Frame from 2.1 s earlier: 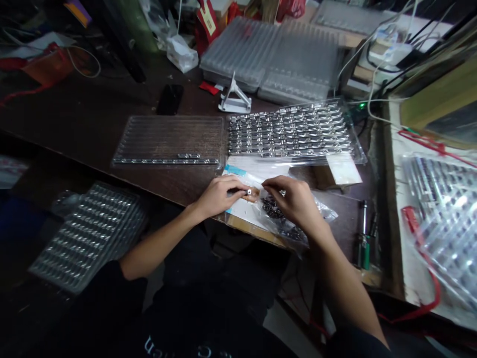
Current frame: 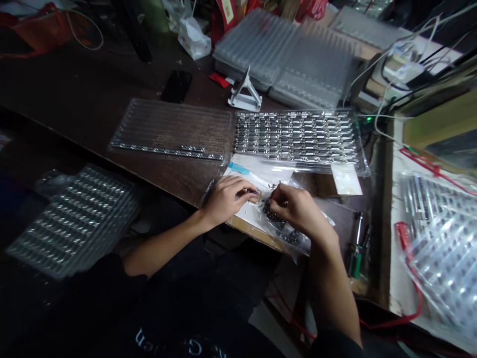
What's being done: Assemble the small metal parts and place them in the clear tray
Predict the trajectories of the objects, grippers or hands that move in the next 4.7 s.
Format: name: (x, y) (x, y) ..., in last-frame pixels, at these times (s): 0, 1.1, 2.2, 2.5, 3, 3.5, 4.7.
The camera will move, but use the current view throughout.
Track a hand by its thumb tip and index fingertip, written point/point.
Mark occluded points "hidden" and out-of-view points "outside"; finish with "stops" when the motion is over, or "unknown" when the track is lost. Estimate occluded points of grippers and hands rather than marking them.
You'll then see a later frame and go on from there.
small silver metal part: (252, 193) (218, 170) (210, 150) (207, 150) hidden hidden hidden
small silver metal part: hidden hidden hidden hidden (268, 152) (246, 188) (253, 191)
left hand: (255, 193)/(254, 192) (224, 174)/(224, 167) (214, 146)/(215, 148) (208, 145)/(212, 147) (276, 156)/(273, 155) (248, 188)/(250, 189) (259, 194)/(256, 192)
right hand: (274, 201)/(274, 204) (257, 196)/(246, 195) (272, 205)/(268, 209) (274, 205)/(266, 206) (278, 199)/(263, 198) (276, 191)/(263, 188) (269, 197)/(269, 195)

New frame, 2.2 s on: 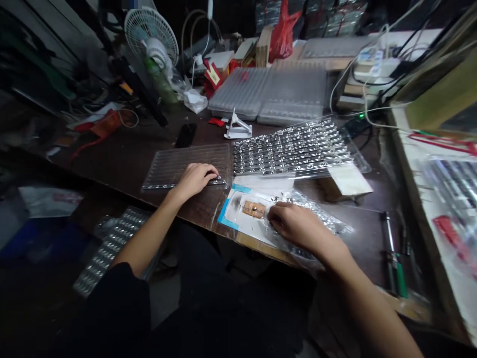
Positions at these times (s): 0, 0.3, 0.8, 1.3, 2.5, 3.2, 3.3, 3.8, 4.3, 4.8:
small silver metal part: hidden hidden (262, 170) (247, 205) (254, 207) (257, 208) (255, 208) (226, 198) (215, 177) hidden
left hand: (216, 174)/(218, 175) (211, 174)/(215, 175) (269, 172)/(267, 171) (248, 205)/(251, 205) (259, 209)/(257, 207) (260, 211)/(259, 210) (257, 208)/(257, 208) (230, 199)/(233, 193) (219, 175)/(220, 176) (265, 172)/(268, 169)
right hand: (276, 218)/(273, 223) (276, 218)/(271, 220) (278, 211)/(263, 212) (273, 204)/(262, 203) (271, 210)/(272, 209) (275, 201)/(270, 203) (273, 200)/(268, 202) (258, 213)/(249, 212) (274, 205)/(268, 204) (277, 218)/(273, 224)

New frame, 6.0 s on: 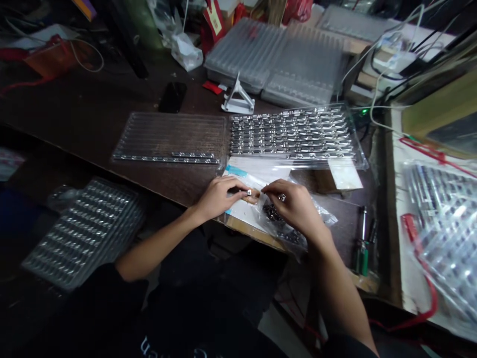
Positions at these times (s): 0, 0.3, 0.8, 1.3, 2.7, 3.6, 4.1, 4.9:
small silver metal part: (243, 191) (243, 194) (234, 187) (233, 188) (252, 192) (212, 152) (204, 154) hidden
left hand: (248, 192)/(249, 191) (247, 194)/(249, 193) (240, 188)/(240, 188) (235, 190)/(237, 187) (255, 194)/(255, 195) (218, 151)/(220, 150) (211, 151)/(211, 154) (268, 215)/(273, 208)
right hand: (272, 194)/(259, 193) (266, 194)/(256, 194) (253, 194)/(246, 194) (265, 189)/(256, 182) (272, 188)/(264, 186) (257, 192)/(249, 186) (277, 187)/(269, 185) (271, 184)/(267, 185)

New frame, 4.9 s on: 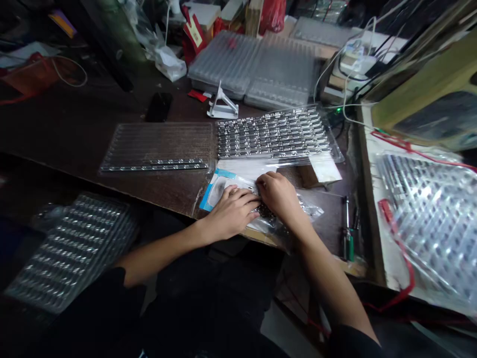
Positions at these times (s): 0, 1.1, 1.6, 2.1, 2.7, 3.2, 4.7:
small silver metal part: hidden hidden (273, 154) (229, 183) (232, 193) (220, 186) (224, 187)
left hand: (257, 212)/(263, 205) (268, 158)/(269, 160) (277, 157)/(273, 154) (233, 183)/(238, 182) (237, 194)/(238, 193) (229, 185)/(232, 186) (231, 188)/(231, 186)
right hand: (259, 183)/(256, 184) (250, 191)/(247, 187) (275, 206)/(264, 206) (263, 207)/(258, 208) (258, 210)/(255, 211) (259, 200)/(255, 202) (254, 193)/(252, 189)

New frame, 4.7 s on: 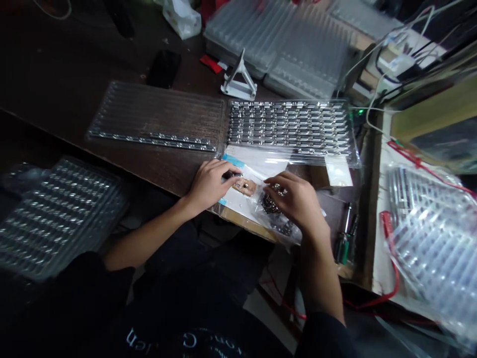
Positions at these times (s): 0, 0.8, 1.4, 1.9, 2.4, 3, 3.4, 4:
small silver metal part: (232, 175) (249, 185) (239, 181) (189, 127) (206, 139) hidden hidden hidden
small silver metal part: hidden hidden hidden hidden hidden hidden (307, 145) (241, 181)
left hand: (240, 177)/(240, 175) (254, 186)/(251, 186) (244, 184)/(243, 170) (194, 128)/(199, 124) (209, 138)/(214, 138) (242, 138)/(245, 138) (311, 149)/(308, 147) (245, 182)/(246, 182)
right hand: (264, 187)/(261, 182) (267, 195)/(262, 194) (271, 192)/(263, 190) (255, 190)/(238, 188) (261, 184)/(251, 181) (273, 199)/(268, 203) (273, 194)/(266, 196) (269, 185)/(259, 183)

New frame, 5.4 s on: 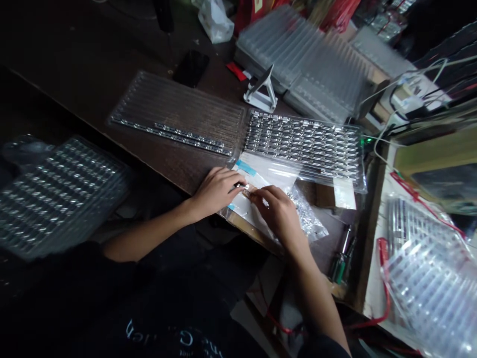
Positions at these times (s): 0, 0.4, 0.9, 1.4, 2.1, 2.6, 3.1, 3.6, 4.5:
small silver metal part: (241, 185) (260, 192) (259, 194) (251, 187) (227, 145) (226, 141) hidden hidden hidden
small silver metal part: hidden hidden hidden hidden hidden hidden (333, 169) (251, 176) (251, 192)
left hand: (242, 188)/(245, 186) (261, 195)/(261, 193) (261, 198)/(260, 196) (255, 191)/(258, 180) (232, 143)/(233, 144) (231, 141)/(233, 142) (334, 172)/(330, 167) (256, 177)/(258, 178) (255, 193)/(256, 192)
right hand: (255, 197)/(249, 194) (272, 198)/(273, 199) (284, 195)/(278, 193) (261, 196)/(253, 196) (273, 194)/(265, 189) (280, 212)/(276, 208) (278, 214)/(274, 210) (280, 212)/(270, 209) (271, 195)/(261, 194)

